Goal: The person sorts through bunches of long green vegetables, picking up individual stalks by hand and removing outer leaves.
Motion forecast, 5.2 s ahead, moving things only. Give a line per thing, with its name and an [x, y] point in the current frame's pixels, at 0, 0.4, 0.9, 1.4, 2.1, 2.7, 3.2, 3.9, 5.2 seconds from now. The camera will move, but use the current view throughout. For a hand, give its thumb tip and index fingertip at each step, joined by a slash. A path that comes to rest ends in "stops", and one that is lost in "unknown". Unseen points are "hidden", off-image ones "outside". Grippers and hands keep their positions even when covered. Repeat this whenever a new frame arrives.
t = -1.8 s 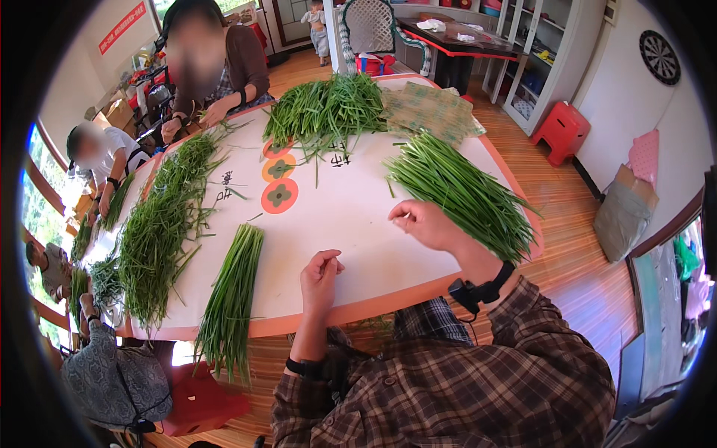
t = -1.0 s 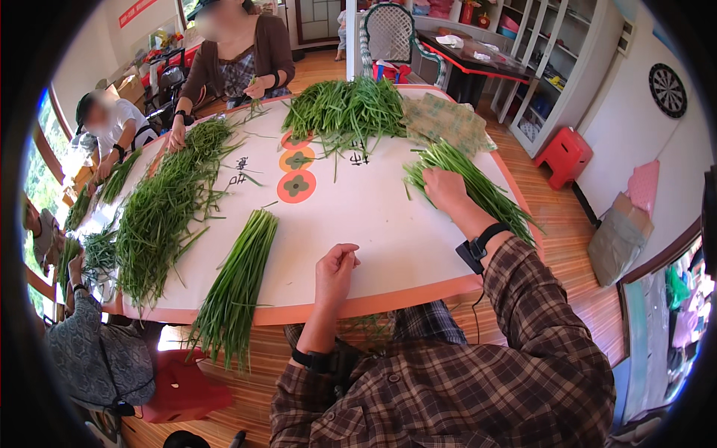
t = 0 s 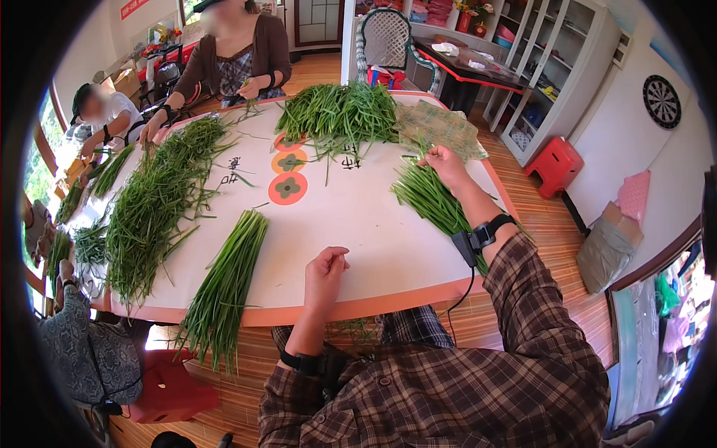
green chive stalk: [446, 183] [453, 126] [359, 264] [331, 280] [325, 273] [334, 264] [350, 259] [268, 300] hidden
left hand: [340, 257]/[345, 254] [339, 255]/[345, 253] [327, 247]/[333, 240] [330, 251]/[338, 255] [304, 244]/[312, 244] [290, 247]/[296, 244] [286, 249]/[292, 245] [257, 253]/[267, 250] [336, 240]/[338, 228]
right hand: [424, 156]/[424, 157] [460, 90]/[453, 92] [343, 240]/[346, 244] [349, 230]/[345, 234] [361, 215]/[359, 221] [348, 268]/[352, 281] [410, 262]/[408, 273] [397, 254]/[396, 265] [373, 272]/[372, 277]

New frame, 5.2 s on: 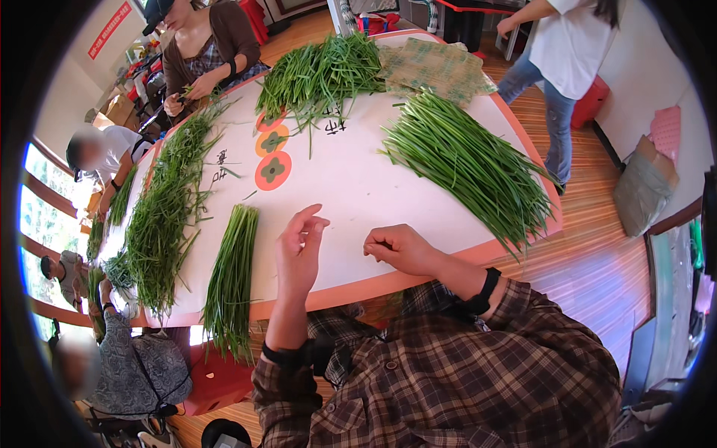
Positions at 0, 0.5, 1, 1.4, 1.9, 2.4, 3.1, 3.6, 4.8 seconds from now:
green chive stalk: hidden hidden [423, 168] [364, 217] [369, 221] [388, 223] [377, 244] [364, 214] [195, 270]
left hand: [318, 224]/[319, 209] [335, 214]/[342, 208] [338, 214]/[346, 208] [331, 210]/[332, 201] [319, 210]/[324, 207] [318, 210]/[325, 214] [332, 214]/[342, 212] [297, 213]/[306, 212] [209, 232]/[209, 222]
right hand: [368, 249]/[369, 253] [410, 170]/[414, 161] [400, 161]/[411, 158] [359, 221]/[364, 213] [361, 224]/[364, 217] [364, 206]/[370, 203] [345, 219]/[351, 220] [412, 212]/[414, 224] [376, 244]/[379, 245]

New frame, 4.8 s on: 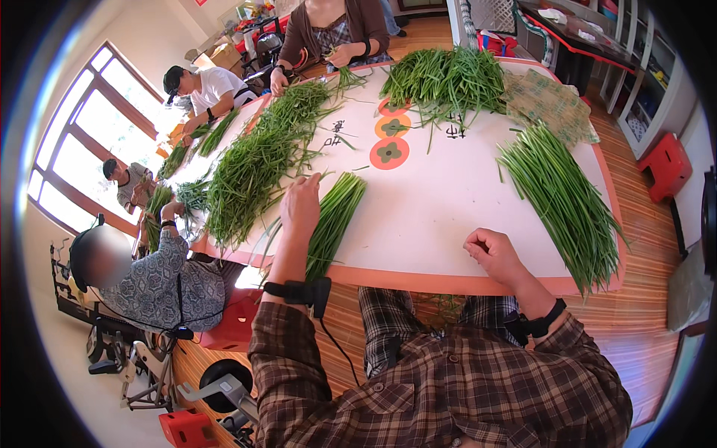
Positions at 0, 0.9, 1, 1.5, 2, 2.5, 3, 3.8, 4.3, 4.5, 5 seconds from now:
green chive stalk with broad leaves: hidden hidden hidden hidden hidden [524, 183] [478, 227] [443, 239] [435, 249] stops
left hand: [314, 185]/[316, 176] [411, 188]/[423, 188] [418, 193]/[428, 193] [436, 204]/[444, 205] [438, 207]/[446, 207] [439, 206]/[446, 207] [430, 200]/[437, 189] [398, 189]/[405, 190] [413, 192]/[418, 194] [400, 190]/[407, 192] [404, 190]/[408, 192]
right hand: [468, 247]/[470, 249] [463, 264]/[461, 258] [470, 251]/[463, 245] [525, 178]/[524, 175] [521, 178]/[526, 174] [510, 145]/[509, 146] [449, 202]/[444, 210] [489, 197]/[484, 201] [421, 204]/[430, 210] [441, 217]/[446, 221] [430, 223]/[431, 226]

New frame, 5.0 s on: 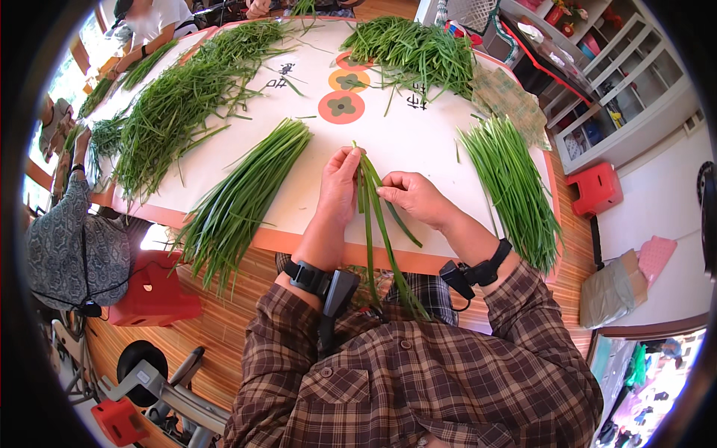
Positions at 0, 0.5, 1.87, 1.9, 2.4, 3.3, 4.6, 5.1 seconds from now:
green chive stalk with broad leaves: [381, 224] [375, 218] [378, 219] [380, 219] [388, 209] [156, 131] hidden hidden
left hand: [355, 150]/[359, 153] [345, 148]/[352, 152] [350, 149]/[357, 150] [351, 149]/[358, 150] [367, 155]/[385, 152] [153, 152]/[152, 118] [311, 156]/[309, 144] [390, 158]/[398, 160]
right hand: [380, 191]/[378, 195] [426, 211]/[425, 219] [431, 246]/[425, 237] [428, 233]/[421, 222] [385, 216]/[379, 216] [375, 248]/[373, 243] [370, 248]/[369, 244] [441, 197]/[441, 196]

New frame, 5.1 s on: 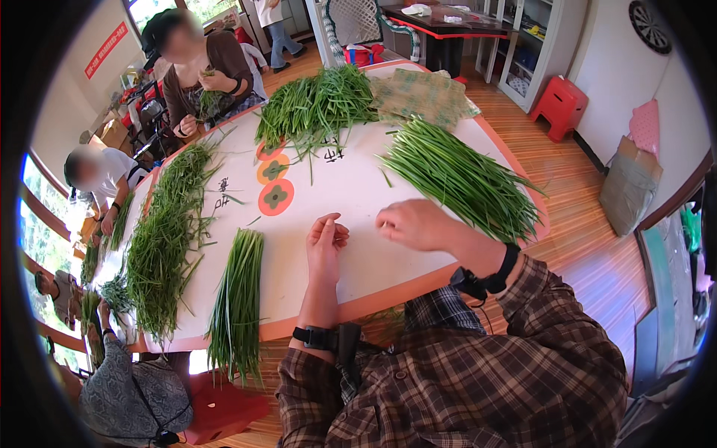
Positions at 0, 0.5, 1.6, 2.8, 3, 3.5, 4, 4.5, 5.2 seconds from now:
thin green chive stalk: hidden hidden [361, 268] [346, 277] stops
left hand: [329, 221]/[337, 217] [348, 225]/[357, 223] [339, 221]/[345, 224] [344, 230]/[343, 232] [345, 224]/[345, 225] [344, 222]/[348, 224] [347, 225]/[349, 226] [345, 224]/[349, 229] [339, 223]/[347, 227]
right hand: [385, 229]/[387, 228] [414, 176]/[416, 174] [346, 216]/[343, 215] [343, 216]/[346, 216] [356, 189]/[359, 195] [343, 211]/[350, 212] [344, 207]/[347, 211] [344, 200]/[346, 209] [341, 211]/[343, 213]

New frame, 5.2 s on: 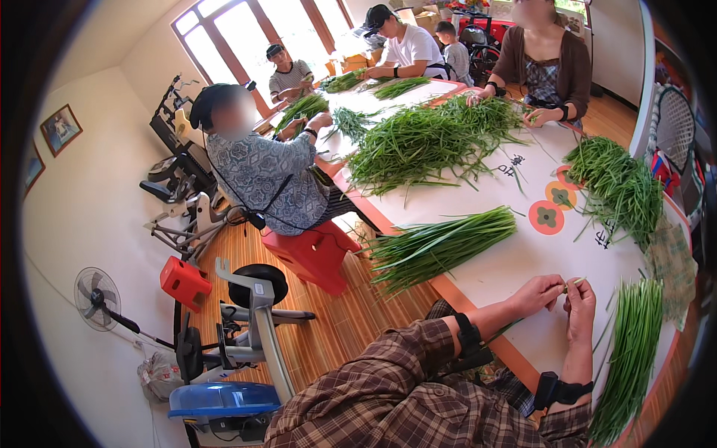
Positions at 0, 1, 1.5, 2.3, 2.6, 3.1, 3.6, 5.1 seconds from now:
thin green chive stalk: [518, 319] [509, 309] [503, 283] [495, 292] [434, 225] [437, 232] hidden hidden
left hand: [561, 288]/[560, 296] [545, 294]/[547, 293] [534, 284]/[535, 280] [517, 295]/[521, 290] [465, 220]/[470, 214] [464, 222]/[467, 219] [506, 250]/[510, 240] [574, 285]/[577, 292]
right hand: [571, 282]/[570, 286] [570, 281]/[567, 287] [586, 279]/[580, 284] [585, 278]/[579, 283] [583, 277]/[578, 284] [580, 277]/[575, 284] [579, 277]/[573, 283] [633, 293]/[637, 292]

